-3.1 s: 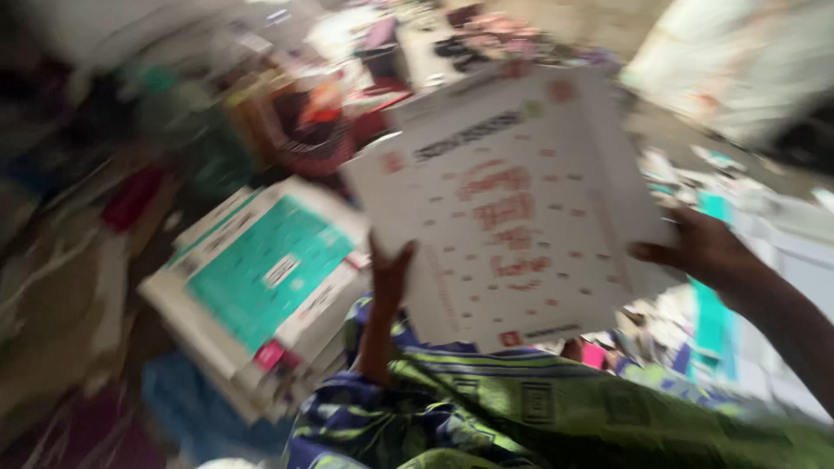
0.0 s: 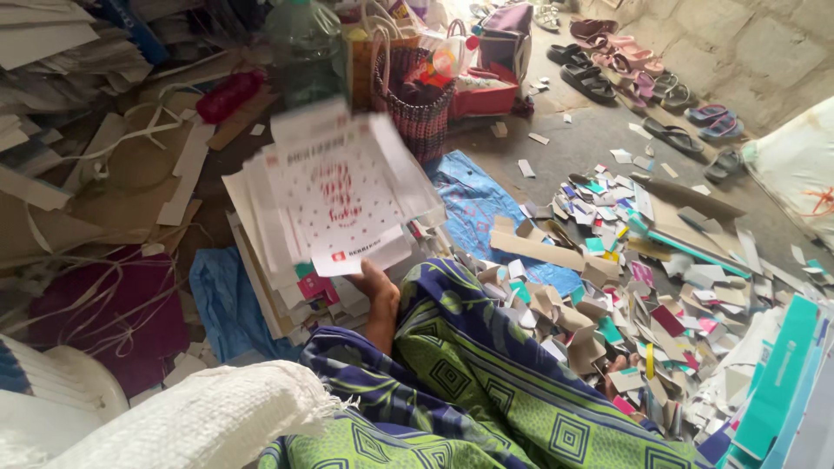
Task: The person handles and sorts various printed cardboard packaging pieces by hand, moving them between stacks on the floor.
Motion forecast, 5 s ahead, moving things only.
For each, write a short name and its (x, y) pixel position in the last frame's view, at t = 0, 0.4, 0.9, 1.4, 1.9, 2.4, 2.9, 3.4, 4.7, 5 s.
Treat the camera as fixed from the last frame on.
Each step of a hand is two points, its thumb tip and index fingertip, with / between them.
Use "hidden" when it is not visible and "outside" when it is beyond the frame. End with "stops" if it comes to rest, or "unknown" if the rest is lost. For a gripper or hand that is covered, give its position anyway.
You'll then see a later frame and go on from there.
white Berri Kids printed carton blanks: (341, 195) (349, 206) (360, 214) stops
white carton blanks with folded flaps: outside outside outside outside outside outside outside outside (713, 329) (741, 352)
left hand: (372, 254)/(368, 252) (342, 293)/(336, 293) (354, 245)/(343, 244) (484, 255)/(471, 256) (640, 357)/(650, 357) (687, 377)/(698, 379) (665, 361)/(674, 362) (658, 349)/(666, 351) (658, 328)/(624, 301) (672, 335)/(640, 304)

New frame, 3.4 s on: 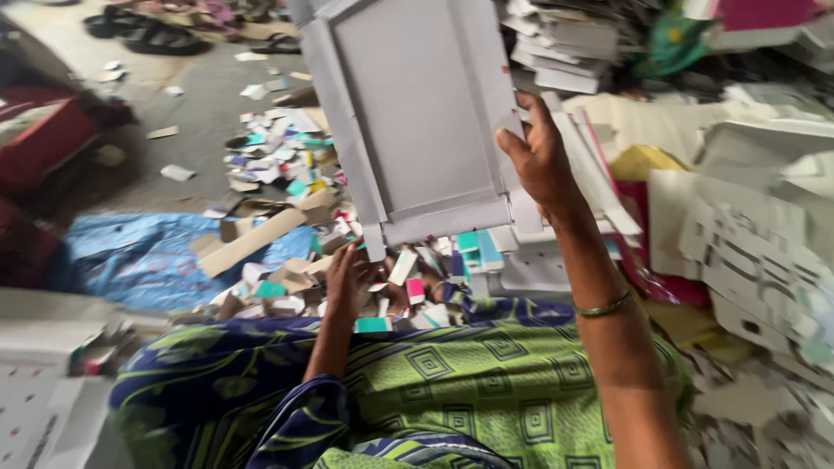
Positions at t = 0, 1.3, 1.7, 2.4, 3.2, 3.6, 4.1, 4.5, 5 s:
white carton blanks with folded flaps: (414, 104) (350, 216) (376, 216) (433, 174) (379, 175) (431, 177) (505, 148) (509, 137) (472, 146)
left hand: (353, 249)/(362, 243) (325, 247)/(295, 244) (337, 242)/(306, 235) (319, 251)/(324, 244) (318, 249)/(298, 249) (319, 251)/(317, 240) (299, 228)/(304, 222) (307, 284)/(257, 258) (306, 260)/(300, 265)
right hand: (500, 135)/(504, 101) (435, 237)/(434, 209) (438, 240)/(439, 213) (490, 210)/(501, 184) (398, 260)/(396, 249) (471, 211)/(476, 211) (533, 192)/(535, 187) (546, 188)/(549, 181) (544, 185)/(545, 174)

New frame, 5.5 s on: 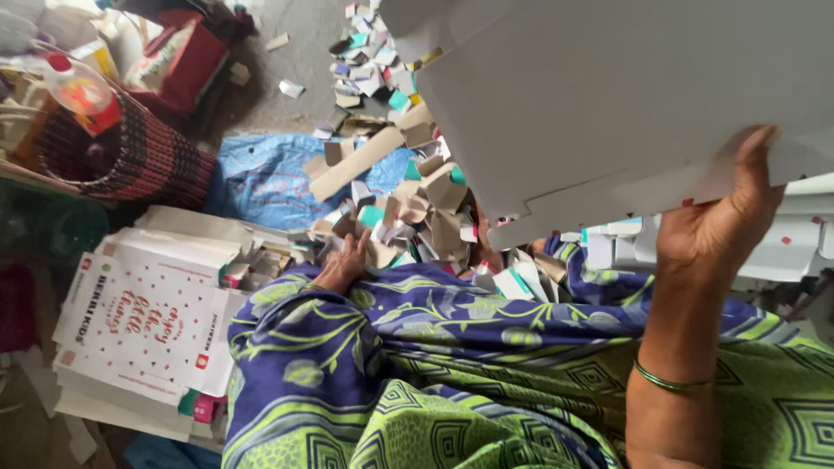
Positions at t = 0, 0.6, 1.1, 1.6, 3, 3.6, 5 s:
white carton blanks with folded flaps: (625, 85) (629, 83) (592, 97) (689, 67) (640, 97) (655, 90) (725, 66)
left hand: (372, 263)/(366, 227) (390, 245)/(392, 227) (398, 221)/(395, 218) (475, 170)/(475, 163) (460, 244)/(421, 197) (435, 201)/(413, 186) (472, 136)/(440, 106)
right hand: (762, 137)/(766, 110) (768, 137)/(776, 108) (681, 148)/(694, 135) (810, 146)/outside (697, 148)/(725, 144) (717, 143)/(736, 141) outside

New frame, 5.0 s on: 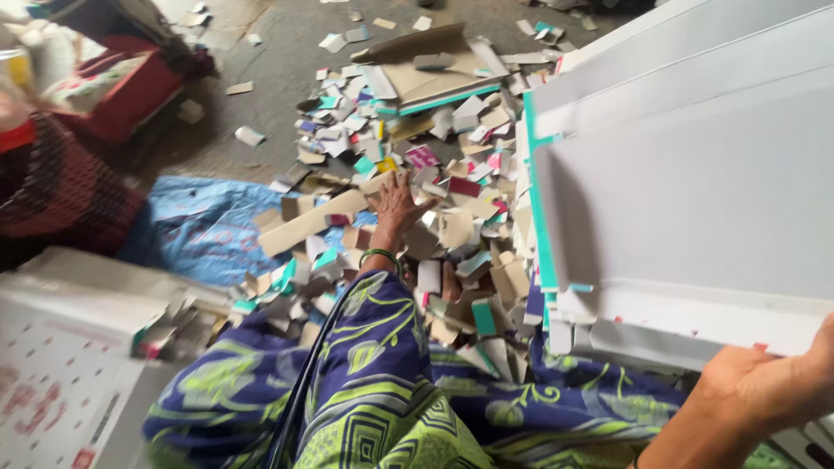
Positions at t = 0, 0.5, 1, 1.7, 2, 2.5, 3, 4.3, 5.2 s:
white carton blanks with folded flaps: (710, 195) (651, 190) (667, 182) (668, 201) (642, 201) (623, 196) (645, 204) (768, 215) (698, 237)
long brown and white cardboard strip: (313, 223) (313, 223) (313, 223) (313, 223) (313, 223) (362, 198) hidden (399, 305) (368, 280)
left hand: (439, 205)/(408, 170) (488, 249)/(476, 211) (470, 258)/(455, 221) (469, 311)/(485, 273) (413, 230)/(411, 203) (354, 238)/(326, 214) (391, 267)/(402, 258) (348, 322)/(390, 307) (308, 310)/(310, 277)
right hand: (823, 318)/outside (755, 297)/(759, 305) (768, 292)/(803, 311) (770, 307)/(818, 328) (754, 311)/(760, 318) (746, 310)/(740, 308) (801, 320)/(790, 330) outside outside

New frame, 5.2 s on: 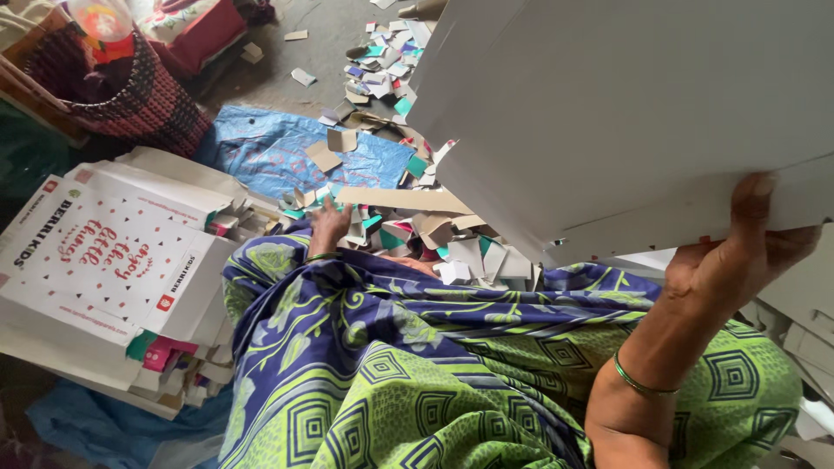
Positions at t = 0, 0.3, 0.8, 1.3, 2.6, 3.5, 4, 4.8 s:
white carton blanks with folded flaps: (632, 85) (622, 88) (648, 97) (653, 92) (623, 96) (697, 79) (705, 73) (686, 78)
long brown and white cardboard strip: (401, 201) (390, 202) (408, 170) stops
left hand: (352, 219)/(355, 193) (385, 209)/(385, 186) (459, 190)/(456, 176) (453, 164)/(453, 161) (470, 268)/(508, 247) (440, 219)/(438, 214) (477, 247)/(489, 245) (437, 207)/(436, 182)
right hand: (757, 175)/(770, 167) (742, 180)/(759, 167) (751, 185)/(769, 175) (746, 181)/(759, 183) (705, 176)/(714, 176) (756, 165)/(767, 180) (757, 169)/(781, 178) (742, 163)/(753, 172)

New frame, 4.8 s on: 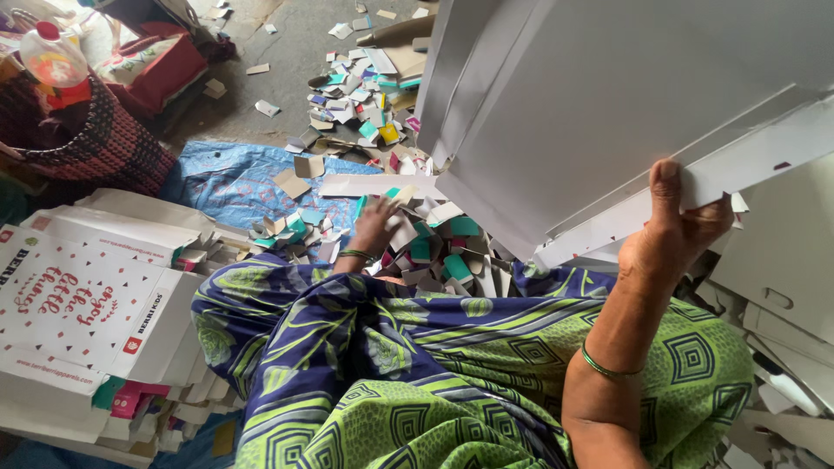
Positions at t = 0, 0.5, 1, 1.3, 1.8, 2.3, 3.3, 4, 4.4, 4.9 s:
white carton blanks with folded flaps: (612, 89) (609, 93) (580, 105) (572, 114) (559, 124) (553, 118) (499, 120) (482, 131) (473, 141) (432, 178)
left hand: (404, 222)/(402, 198) (411, 225)/(411, 204) outside/(382, 462) outside outside outside/(371, 415) (358, 133)/(303, 77) (350, 141)/(354, 142) (396, 130)/(328, 82) (464, 79)/(471, 34)
right hand: (669, 164)/(679, 171) (653, 165)/(658, 171) (621, 163)/(629, 171) (628, 169)/(639, 177) (634, 167)/(645, 182) (626, 162)/(633, 180) (584, 170)/(596, 155) (579, 163)/(577, 152) (580, 165)/(574, 161) (548, 179)/(539, 175)

